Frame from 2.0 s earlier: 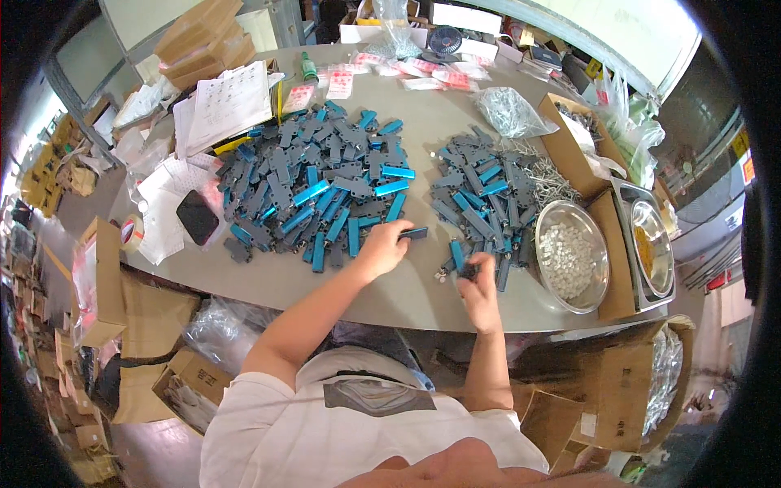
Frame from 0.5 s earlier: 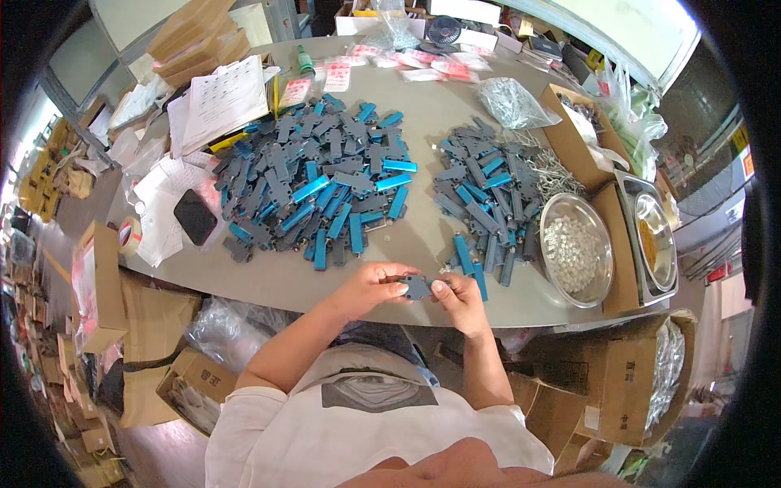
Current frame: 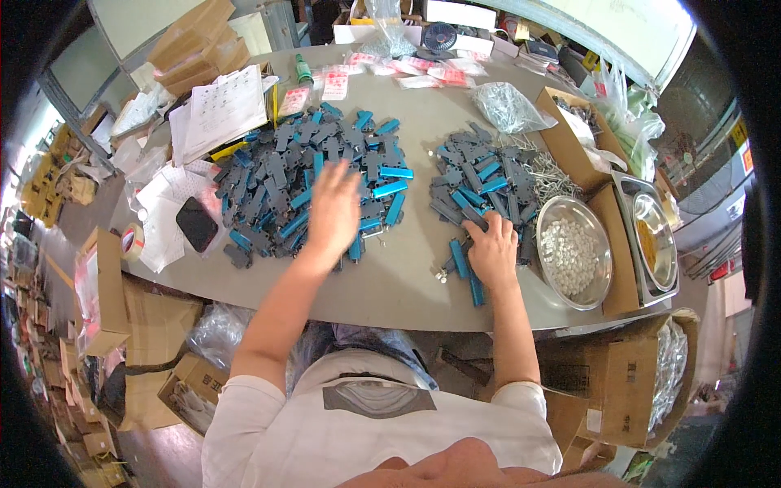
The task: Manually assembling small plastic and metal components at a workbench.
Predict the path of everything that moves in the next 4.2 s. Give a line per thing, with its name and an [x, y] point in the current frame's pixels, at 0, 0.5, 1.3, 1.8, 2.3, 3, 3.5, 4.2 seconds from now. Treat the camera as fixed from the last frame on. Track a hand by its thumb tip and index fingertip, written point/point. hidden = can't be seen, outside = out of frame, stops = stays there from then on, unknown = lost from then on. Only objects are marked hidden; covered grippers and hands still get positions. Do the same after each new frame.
grey and teal hinge part: [459, 257] [467, 248] [435, 218] [434, 212] [419, 205] hidden hidden hidden
grey hinge cover: hidden hidden [474, 210] [444, 209] [425, 210] hidden hidden hidden
grey and teal hinge part: hidden hidden hidden hidden hidden hidden [453, 219] [422, 196]
left hand: [350, 193]/[355, 176] [469, 261]/[460, 243] [438, 223]/[442, 213] [439, 228]/[440, 195] [412, 199]/[422, 192] [351, 166]/[337, 143] [443, 219]/[450, 208] [424, 199]/[423, 189]
right hand: [479, 238]/[473, 228] [489, 224]/[486, 212] [493, 207]/[490, 195] [446, 209]/[453, 200] [429, 226]/[439, 227] [448, 180]/[438, 170] [472, 172]/[474, 165] [434, 206]/[433, 213]

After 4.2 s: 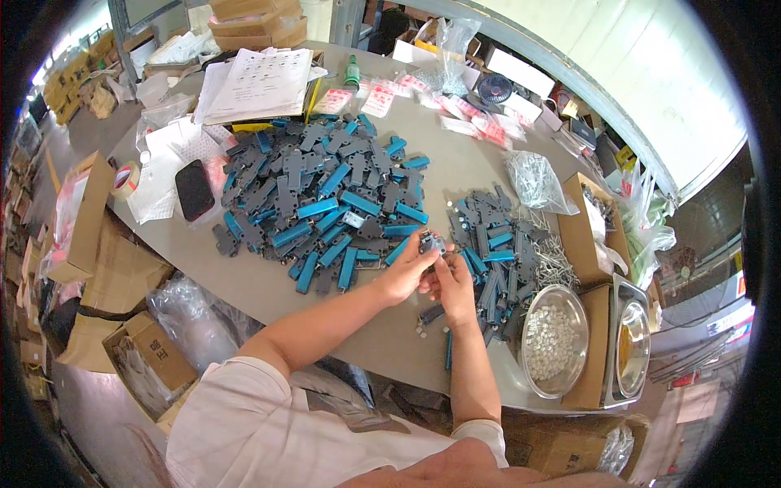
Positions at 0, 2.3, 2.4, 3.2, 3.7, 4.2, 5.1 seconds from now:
teal hinge cover: hidden [472, 258] [478, 257] [442, 247] [432, 244] hidden hidden
left hand: [432, 250]/[434, 239] [438, 263]/[441, 245] [436, 266]/[437, 254] [440, 255]/[443, 235] [423, 228]/[428, 228] [398, 211]/[405, 202] [426, 269]/[431, 248]
right hand: [439, 259]/[436, 265] [466, 265]/[477, 253] [469, 256]/[479, 245] [442, 259]/[452, 244] [433, 262]/[438, 271] [477, 270]/[491, 258] [471, 253]/[472, 239]

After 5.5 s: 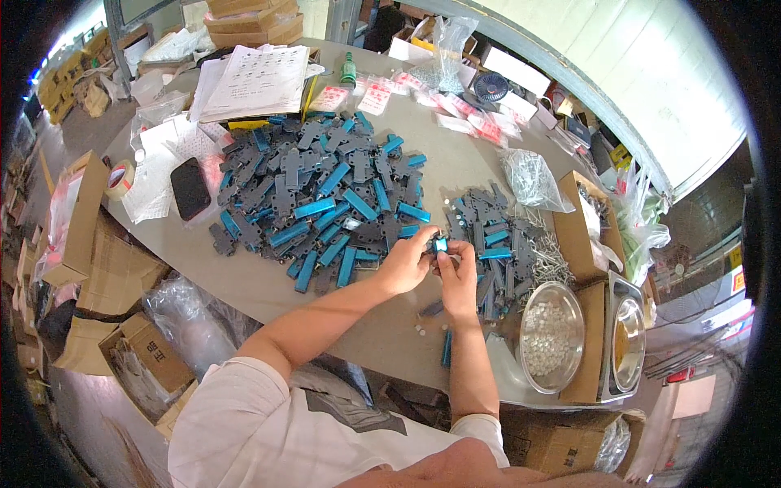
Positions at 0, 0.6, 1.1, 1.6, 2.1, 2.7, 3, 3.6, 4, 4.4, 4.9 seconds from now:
grey hinge plate: [433, 246] [436, 249] [430, 239] [376, 199] hidden hidden hidden hidden hidden hidden hidden
teal hinge cover: [442, 246] [444, 246] [431, 243] [376, 199] hidden hidden hidden hidden hidden hidden hidden
teal hinge cover: hidden hidden hidden hidden [494, 267] [481, 237] [480, 236] [450, 244] [445, 245] [440, 241] hidden
grey hinge plate: hidden hidden hidden hidden hidden [442, 226] [442, 231] [443, 243] [437, 244] [438, 241] hidden
left hand: [428, 256]/[435, 230] [432, 260]/[439, 238] [424, 225]/[426, 226] [389, 199]/[380, 187] [449, 257]/[458, 245] [446, 254]/[444, 247] [447, 251]/[449, 247] [445, 250]/[449, 235] [444, 247]/[446, 241] [434, 230]/[442, 232] [401, 210]/[398, 189]
right hand: [440, 256]/[447, 247] [442, 255]/[451, 251] [438, 258]/[446, 266] [477, 273]/[503, 265] [488, 272]/[497, 264] [490, 247]/[490, 249] [485, 245]/[490, 242] [459, 252]/[461, 250] [455, 254]/[461, 256] [443, 259]/[451, 269] [491, 263]/[508, 257]

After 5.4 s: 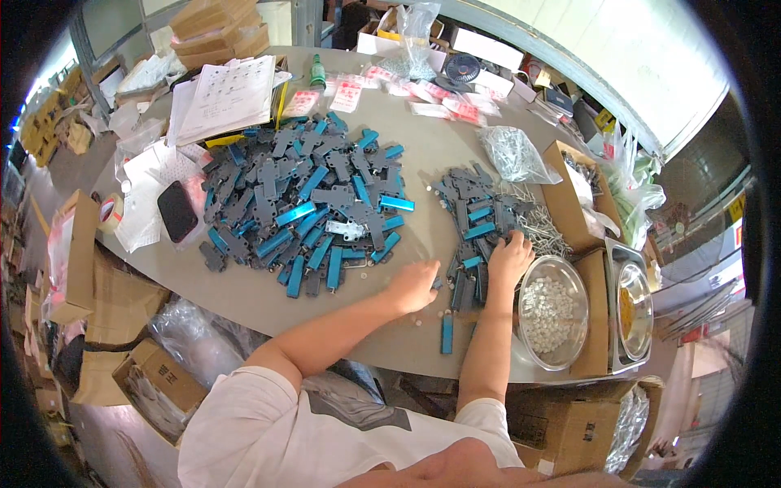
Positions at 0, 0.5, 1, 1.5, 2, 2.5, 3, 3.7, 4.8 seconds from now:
grey hinge plate: [436, 284] [431, 252] [435, 247] [438, 246] [442, 246] [415, 214] hidden hidden hidden
grey and teal hinge cover: hidden [485, 231] [454, 244] [446, 247] [445, 246] [419, 214] hidden hidden hidden
grey and teal hinge part: hidden hidden hidden hidden hidden hidden hidden [527, 211] [375, 306]
left hand: [438, 291]/[438, 265] [435, 258]/[441, 241] [428, 241]/[434, 239] [424, 242]/[432, 239] [431, 242]/[434, 236] [401, 214]/[401, 206] [419, 286]/[424, 267] [447, 327]/[461, 284] [383, 316]/[383, 300]
right hand: [505, 241]/[513, 232] [482, 240]/[489, 225] [469, 238]/[464, 238] [451, 250]/[452, 253] [457, 244]/[462, 251] [478, 226]/[479, 230] [497, 227]/[512, 224] [526, 223]/[536, 220] [388, 316]/[389, 298]

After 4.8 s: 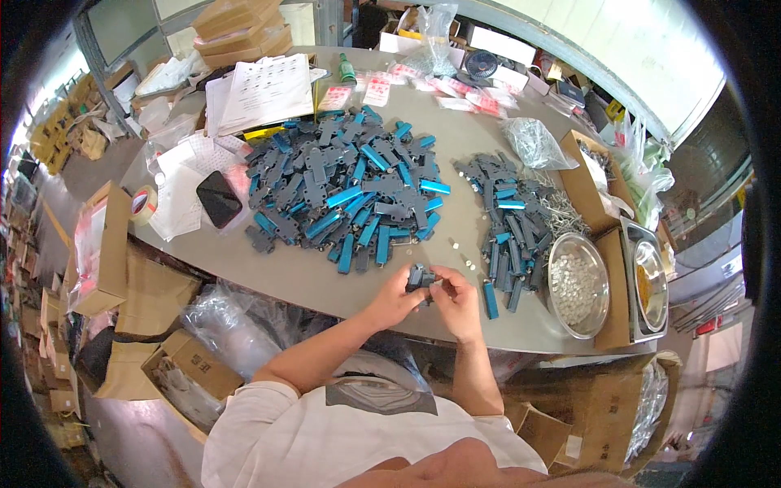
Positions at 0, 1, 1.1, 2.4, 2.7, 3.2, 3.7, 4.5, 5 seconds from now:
teal and grey hinge part: [491, 300] [491, 300] [491, 300] [491, 300] [491, 300] [491, 300] [495, 308] [464, 245] [463, 231]
small white plastic rollers: [464, 257] [464, 257] [464, 257] [464, 257] [470, 257] [480, 256] hidden hidden hidden
left hand: [428, 288]/[427, 274] [413, 276]/[426, 275] [418, 282]/[426, 278] [384, 176]/[377, 143] [451, 254]/[459, 247] [474, 266]/[476, 261] [486, 305]/[495, 300] [459, 248]/[463, 240] [456, 238]/[464, 229]
right hand: [432, 288]/[433, 271] [417, 306]/[423, 296] [418, 305]/[422, 298] [474, 271]/[481, 254] [465, 273]/[470, 255] [477, 255]/[466, 245] [595, 272]/[598, 265] [469, 179]/[469, 166] [496, 187]/[503, 166]

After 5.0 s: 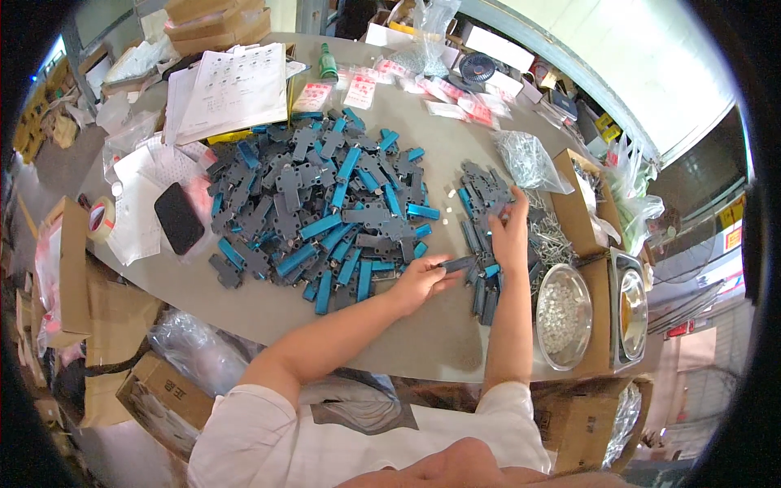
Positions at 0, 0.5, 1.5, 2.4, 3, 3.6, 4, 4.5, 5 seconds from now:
left hand: [445, 270]/[453, 258] [444, 262]/[456, 250] [392, 213]/[384, 186] [420, 234]/[422, 216] [437, 254]/[441, 242] [437, 297]/[439, 287] [440, 298]/[442, 286] [444, 289]/[448, 275] [451, 278]/[455, 278]
right hand: [493, 217]/[503, 194] [464, 259]/[480, 247] [457, 201]/[451, 180] [434, 225]/[440, 221] [443, 268]/[444, 268] [486, 261]/[486, 251] [525, 266]/[528, 256] [473, 247]/[477, 244] [458, 279]/[455, 266]

